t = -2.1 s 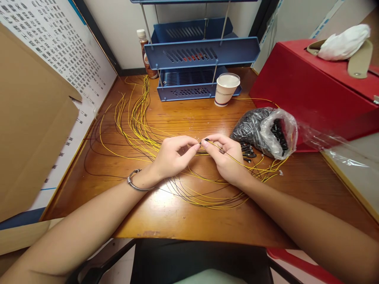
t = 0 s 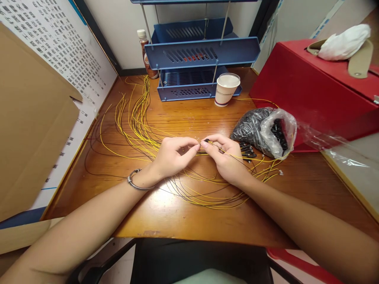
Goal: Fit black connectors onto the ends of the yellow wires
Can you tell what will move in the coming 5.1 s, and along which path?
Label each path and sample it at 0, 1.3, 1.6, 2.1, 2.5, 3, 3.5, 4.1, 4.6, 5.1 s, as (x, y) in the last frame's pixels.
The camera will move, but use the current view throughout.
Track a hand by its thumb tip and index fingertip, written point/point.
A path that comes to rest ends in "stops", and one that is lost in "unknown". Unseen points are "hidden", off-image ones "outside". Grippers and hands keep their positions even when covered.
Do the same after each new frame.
small black connector: (207, 140) (212, 136) (211, 135) (201, 141) (199, 138) (198, 141) (197, 138) (197, 139) (198, 141) (199, 142)
yellow and black wire pair: (233, 156) (236, 153) (236, 151) (234, 149) (233, 146) (233, 145) (232, 144) stops
left hand: (199, 147)/(200, 149) (199, 147)/(199, 150) (198, 146)/(198, 150) (201, 147)/(201, 147) (199, 144)/(198, 145) (200, 147)/(202, 142) (198, 144)/(199, 140) (198, 144)/(200, 142) stops
right hand: (201, 143)/(202, 145) (204, 138)/(205, 142) (207, 136)/(208, 136) (204, 142)/(203, 142) (205, 139)/(207, 142) (203, 141)/(205, 146) (204, 141)/(207, 143) (204, 142)/(206, 145) stops

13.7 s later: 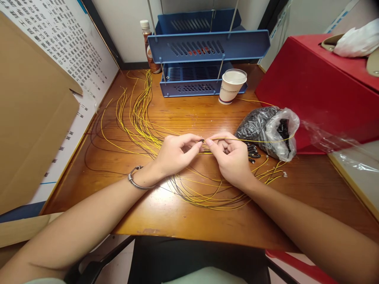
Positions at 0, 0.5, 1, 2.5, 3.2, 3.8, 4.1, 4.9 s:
yellow and black wire pair: (233, 140) (233, 139) (232, 140) (231, 139) (229, 139) (225, 142) stops
left hand: (201, 146)/(203, 142) (202, 146)/(205, 143) (202, 145)/(206, 146) (204, 144)/(204, 155) (203, 143)/(202, 156) stops

